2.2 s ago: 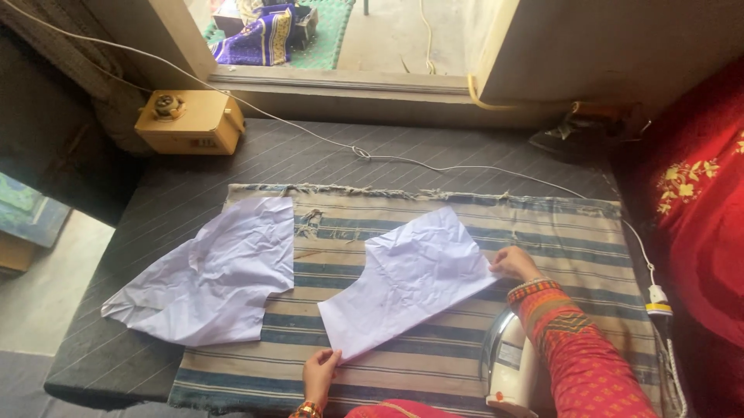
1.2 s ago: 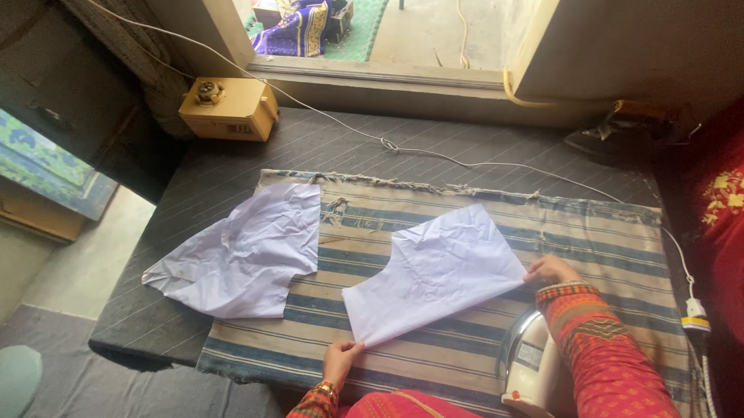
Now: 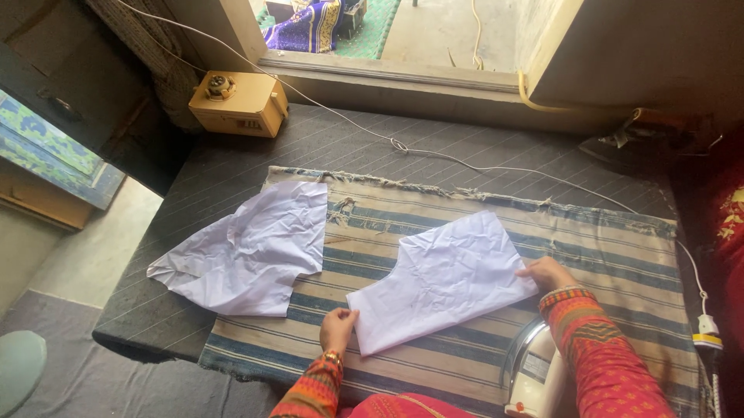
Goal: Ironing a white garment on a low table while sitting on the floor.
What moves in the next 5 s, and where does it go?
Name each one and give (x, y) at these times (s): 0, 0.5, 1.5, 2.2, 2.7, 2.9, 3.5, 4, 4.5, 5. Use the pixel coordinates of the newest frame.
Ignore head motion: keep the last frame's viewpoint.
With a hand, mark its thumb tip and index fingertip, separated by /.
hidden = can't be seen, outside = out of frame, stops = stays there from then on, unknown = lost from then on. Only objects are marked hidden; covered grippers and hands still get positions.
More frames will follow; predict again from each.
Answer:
white folded garment piece: (444, 279) (437, 278) (438, 279) (429, 291) stops
white electric iron: (534, 369) (534, 369) (534, 369) (546, 377) (428, 408) (363, 380) (326, 304) (369, 321) (470, 254) (485, 266)
left hand: (359, 311)/(351, 315) (351, 302)/(346, 304) (392, 327)/(383, 298) (370, 358)/(353, 307) (331, 340)/(321, 300) (289, 333)/(281, 298) (272, 326)/(273, 299) (337, 318)/(340, 291) (388, 339)/(394, 300) (381, 325)/(373, 293)
right hand: (516, 272)/(521, 277) (497, 240)/(504, 238) (467, 247)/(473, 230) (563, 355)/(572, 368) (448, 371)/(446, 385) (376, 355)/(387, 358) (338, 282)/(358, 290) (378, 311)/(392, 305) (470, 239)/(492, 238) (483, 261)/(498, 251)

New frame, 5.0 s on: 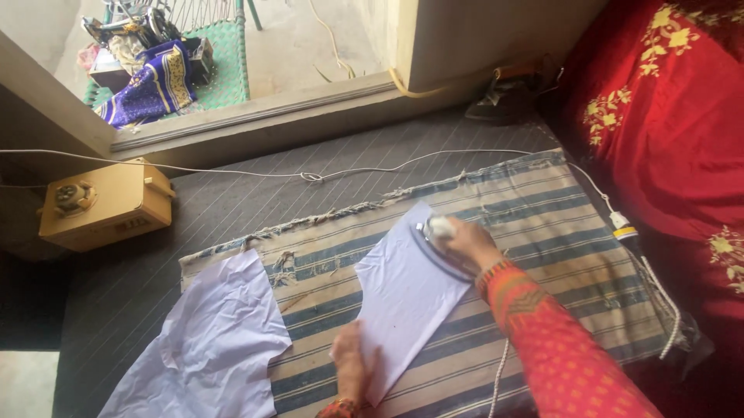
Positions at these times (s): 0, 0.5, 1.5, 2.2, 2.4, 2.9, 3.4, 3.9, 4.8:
white folded garment piece: (405, 296) (421, 295) (438, 301) (427, 324) (410, 332) stops
white electric iron: (448, 246) (538, 277) (573, 282) (573, 282) (570, 285) (490, 357) (311, 386) (301, 404) (454, 259)
left hand: (379, 350)/(356, 324) (372, 372)/(354, 366) (333, 360)/(336, 352) (341, 375)/(321, 356) (337, 383)/(327, 358) (337, 389)/(323, 361) (277, 414)/(264, 394) (264, 381)/(260, 364) (345, 338)/(322, 321)
right hand: (440, 242)/(447, 227) (523, 270)/(529, 253) (510, 215)/(507, 206) (531, 235)/(554, 224) (562, 253)/(573, 266) (471, 321)/(469, 327) (302, 344)/(313, 346) (306, 356)/(322, 353) (444, 231)/(463, 225)

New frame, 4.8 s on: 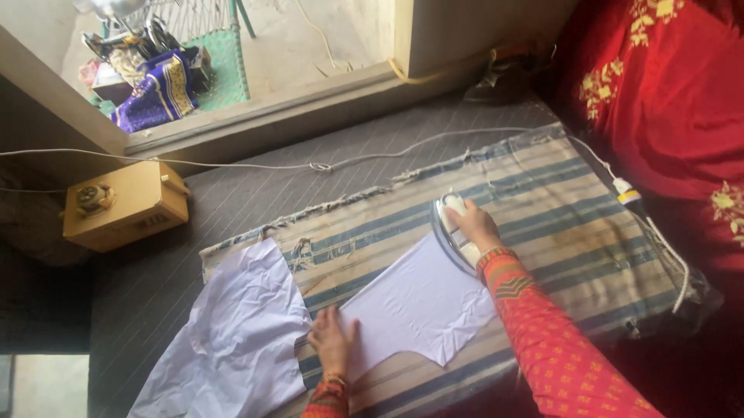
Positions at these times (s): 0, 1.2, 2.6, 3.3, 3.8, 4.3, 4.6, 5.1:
white folded garment piece: (416, 304) (416, 304) (416, 304) (436, 300) (434, 304) (431, 313) (431, 307) (416, 299)
white electric iron: (459, 235) (482, 284) (514, 293) (576, 276) stops
left hand: (358, 324)/(335, 310) (348, 364)/(334, 336) (353, 358)/(344, 355) (360, 374)/(335, 358) (360, 372)/(354, 364) (353, 382)/(355, 379) (349, 382)/(346, 371) (354, 362)/(332, 363)
right hand: (446, 212)/(463, 206) (469, 263)/(470, 255) (501, 255)/(513, 254) (450, 346)/(449, 351) (439, 349)/(431, 329) (422, 352)/(418, 349) (445, 328)/(445, 317) (479, 258)/(490, 237)

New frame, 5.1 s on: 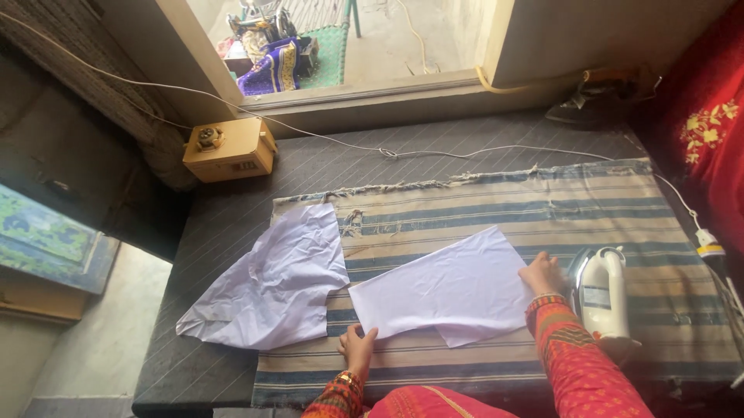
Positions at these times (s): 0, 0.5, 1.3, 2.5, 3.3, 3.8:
white folded garment piece: (448, 288) (446, 289) (572, 417) hidden hidden hidden
left hand: (377, 330)/(358, 326) (370, 332)/(361, 307) (460, 343)/(474, 312) unknown
right hand: (524, 272)/(541, 254) (513, 281)/(521, 275) outside unknown

